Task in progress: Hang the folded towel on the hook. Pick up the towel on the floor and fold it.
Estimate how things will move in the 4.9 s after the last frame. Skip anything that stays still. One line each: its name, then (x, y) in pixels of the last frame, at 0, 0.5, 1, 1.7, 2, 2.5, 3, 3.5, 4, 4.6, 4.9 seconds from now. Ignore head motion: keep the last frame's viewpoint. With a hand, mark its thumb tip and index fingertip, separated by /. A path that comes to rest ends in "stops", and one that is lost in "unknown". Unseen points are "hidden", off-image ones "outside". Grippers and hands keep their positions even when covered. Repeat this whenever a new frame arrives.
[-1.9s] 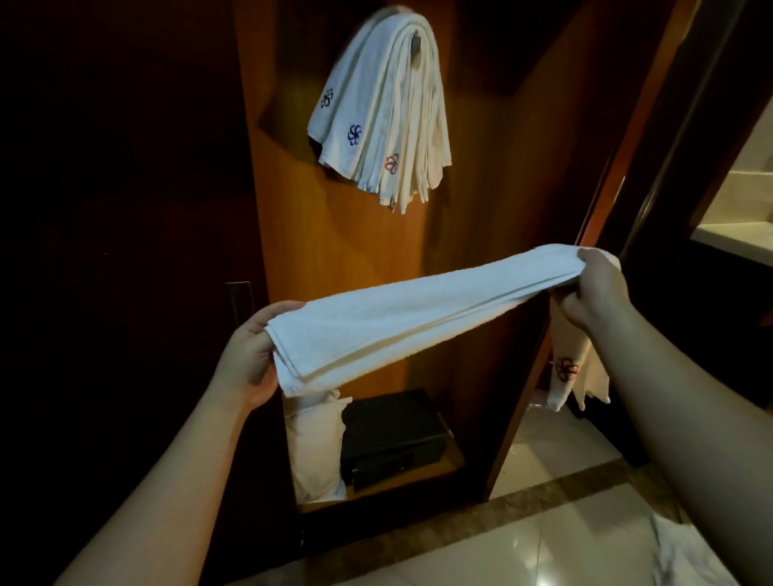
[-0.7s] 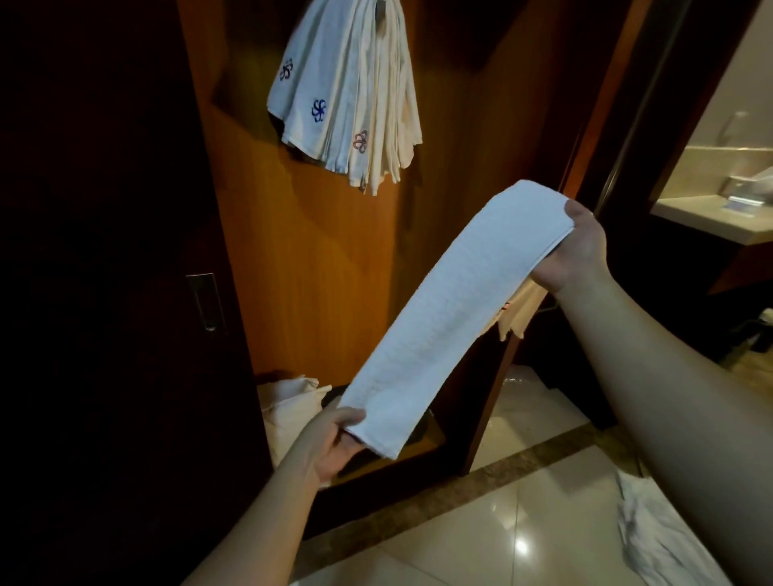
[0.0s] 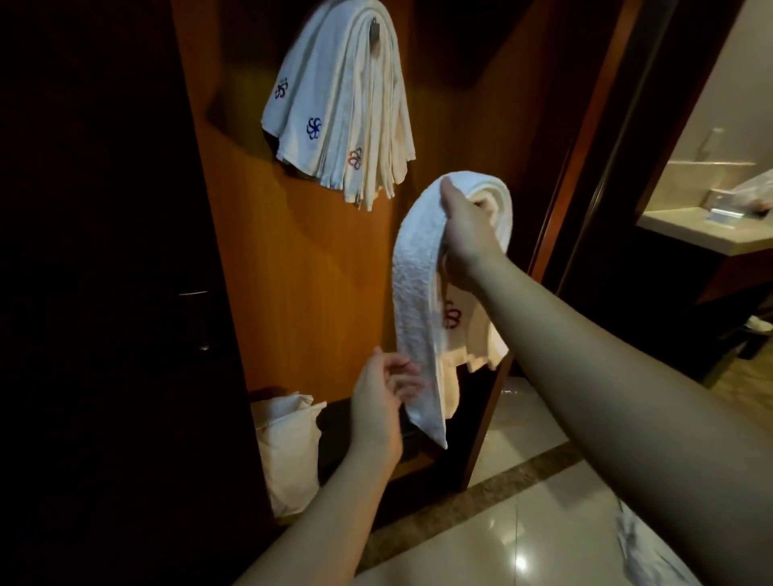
white towel with red flower emblem: (423, 230) (388, 137) (424, 97) outside outside outside outside outside (364, 1) (364, 1) hidden
right hand: (438, 180)/(417, 205) (429, 59)/(406, 89) (454, 70)/(446, 92) outside outside outside/(395, 15) (415, 49)/(399, 63) (395, 71)/(381, 85) (415, 164)/(410, 170) (445, 336)/(448, 326) (503, 463)/(509, 437)

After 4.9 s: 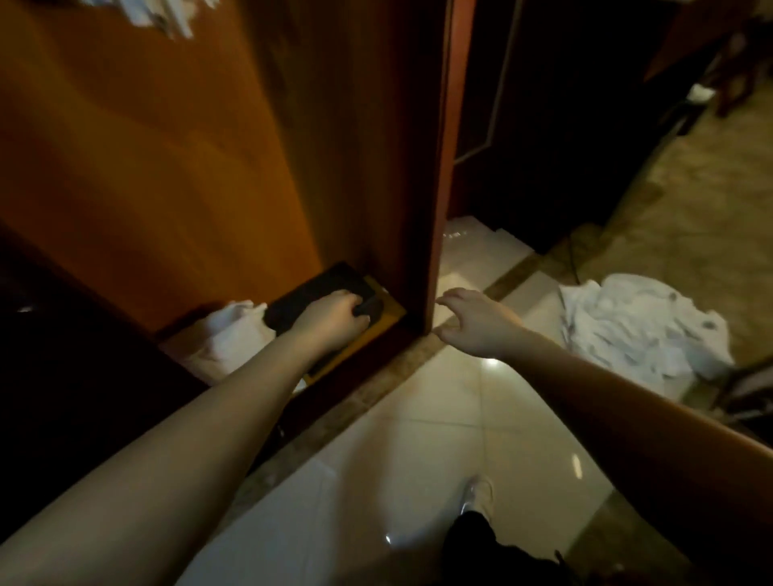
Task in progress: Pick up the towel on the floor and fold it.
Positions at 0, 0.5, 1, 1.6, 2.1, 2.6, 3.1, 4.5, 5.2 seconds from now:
white towel with red flower emblem and label: hidden (633, 335) (633, 335) (633, 335) (630, 332) (633, 327) (660, 304) (553, 218) (349, 360)
left hand: (367, 314)/(360, 302) (534, 320)/(525, 311) (599, 296)/(591, 293) (609, 290)/(605, 293) (605, 324)/(593, 321) (603, 310)/(603, 311) (634, 265)/(647, 267) outside/(614, 9) (115, 153)/(161, 168)
right hand: (432, 327)/(438, 296) (585, 368)/(591, 355) (660, 338)/(665, 340) (654, 329)/(657, 337) (637, 345)/(647, 358) (648, 338)/(646, 345) (697, 292)/(704, 299) (750, 171)/(749, 177) (439, 215)/(403, 197)

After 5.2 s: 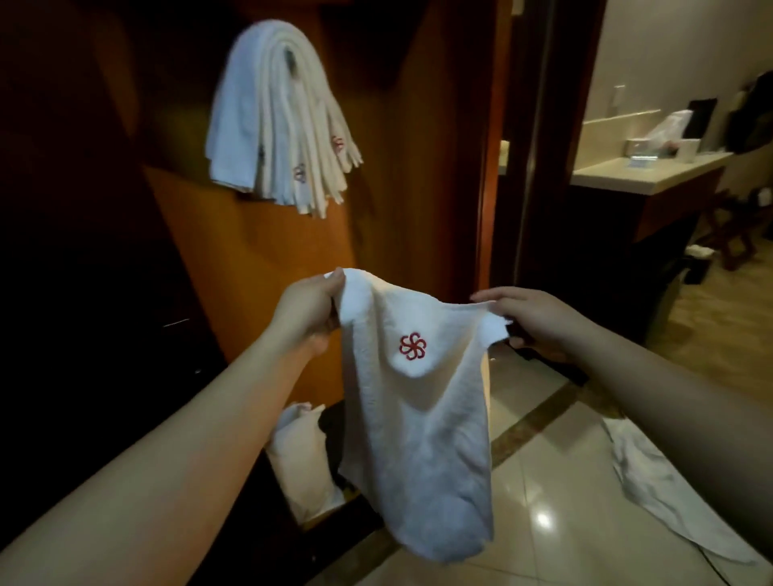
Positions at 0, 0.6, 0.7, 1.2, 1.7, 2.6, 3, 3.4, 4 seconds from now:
white towel with red flower emblem and label: (420, 423) (348, 439) (350, 434) (346, 434) (266, 458) (299, 440) (319, 475) (295, 508) (320, 547)
left hand: (341, 273)/(348, 281) (288, 255)/(318, 265) (283, 252)/(314, 264) (279, 237)/(304, 245) (169, 275)/(192, 276) (111, 313)/(147, 306) (134, 328)/(166, 320) (88, 372)/(137, 349) (196, 435)/(221, 432)
right hand: (490, 310)/(470, 299) (309, 275)/(320, 275) (301, 259)/(312, 265) (273, 229)/(281, 240) (343, 362)/(345, 360) (374, 274)/(360, 261) (340, 305)/(346, 292) (357, 323)/(332, 327) (350, 389)/(347, 428)

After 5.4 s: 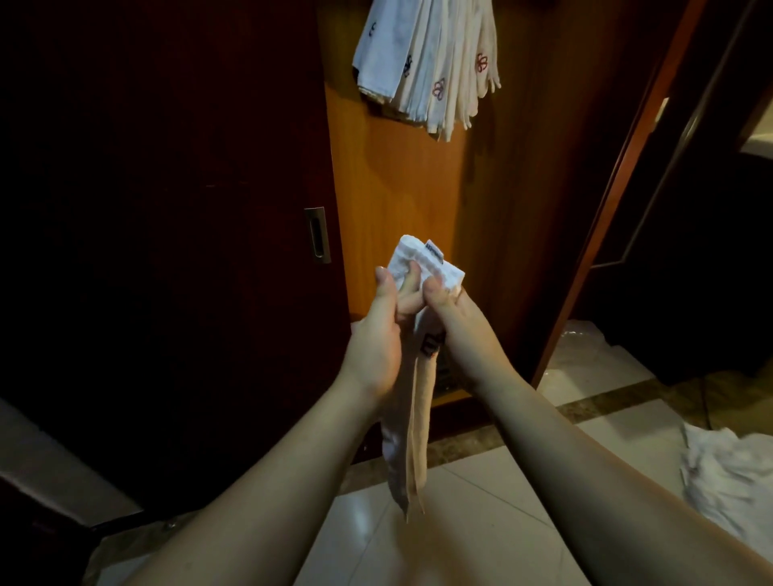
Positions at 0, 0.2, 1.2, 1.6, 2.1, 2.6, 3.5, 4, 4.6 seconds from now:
white towel with red flower emblem and label: (411, 381) (411, 376) (449, 341) (438, 319) (429, 279) (411, 277) (410, 252) (425, 278) (445, 277)
left hand: (394, 277)/(439, 273) (376, 258)/(455, 273) (437, 209)/(426, 170) (439, 228)/(427, 181) (436, 196)/(437, 197) (405, 164)/(406, 168) (413, 121)/(416, 124) (408, 128)/(409, 136) (400, 188)/(432, 225)
right hand: (423, 276)/(407, 268) (442, 253)/(409, 270) (481, 152)/(441, 200) (468, 133)/(430, 185) (451, 214)/(410, 244) (424, 284)/(445, 258) (447, 246)/(440, 254) (437, 278)/(419, 276) (480, 225)/(440, 234)

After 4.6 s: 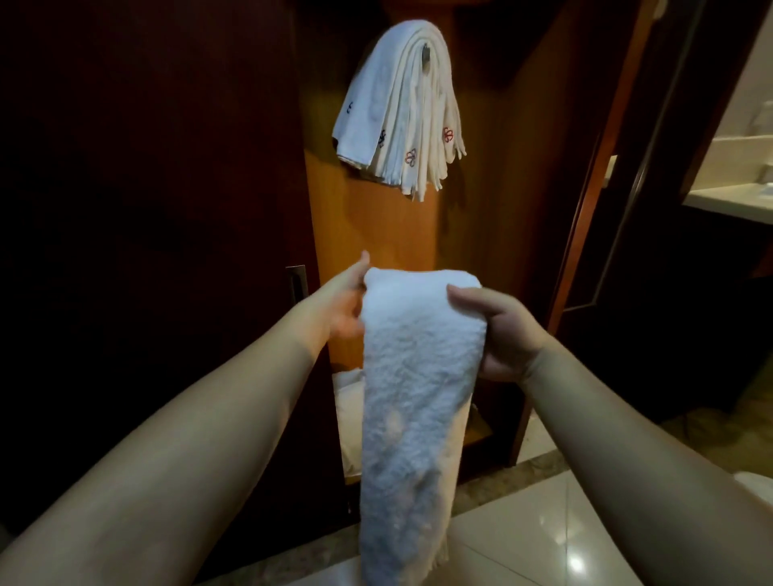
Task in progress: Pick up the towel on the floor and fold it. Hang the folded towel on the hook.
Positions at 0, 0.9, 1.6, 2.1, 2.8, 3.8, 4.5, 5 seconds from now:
white towel with red flower emblem and label: (417, 338) (435, 232) (413, 121) (411, 102) (433, 44) (411, 10) (375, 27) (382, 24)
left hand: (374, 253)/(405, 286) (394, 389)/(400, 364) (429, 212)/(453, 217) (369, 122)/(398, 139) (367, 32)/(379, 51) (360, 5)/(384, 18) (352, 28)/(354, 36) (352, 25)/(366, 37)
right hand: (443, 296)/(408, 302) (476, 141)/(455, 150) (428, 67)/(424, 96) (469, 52)/(463, 86) (497, 49)/(484, 61) outside/(436, 12) unknown

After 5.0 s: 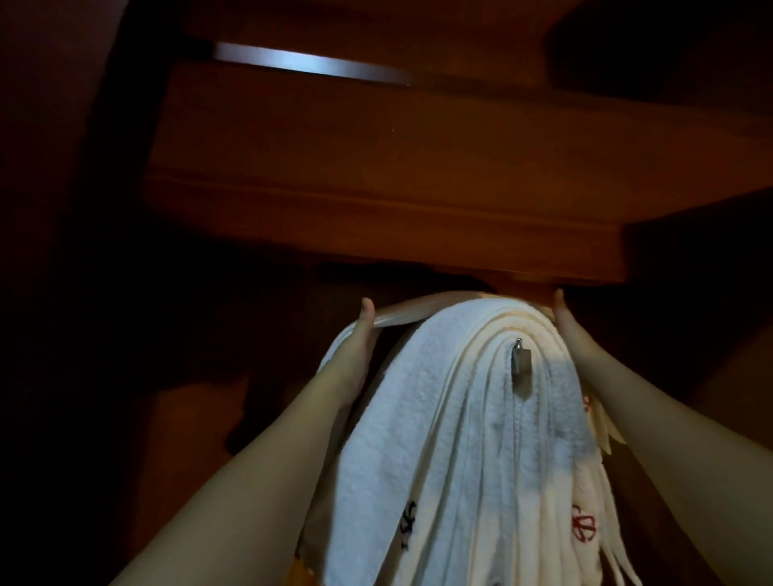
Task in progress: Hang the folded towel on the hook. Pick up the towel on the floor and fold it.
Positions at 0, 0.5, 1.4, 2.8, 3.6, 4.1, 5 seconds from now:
white towel with red flower emblem and label: (432, 302) (435, 306) (362, 415) hidden hidden hidden hidden
left hand: (373, 301)/(403, 318) (358, 355)/(390, 372) (348, 575)/outside unknown
right hand: (552, 288)/(522, 310) (573, 341)/(524, 367) (681, 534)/outside unknown

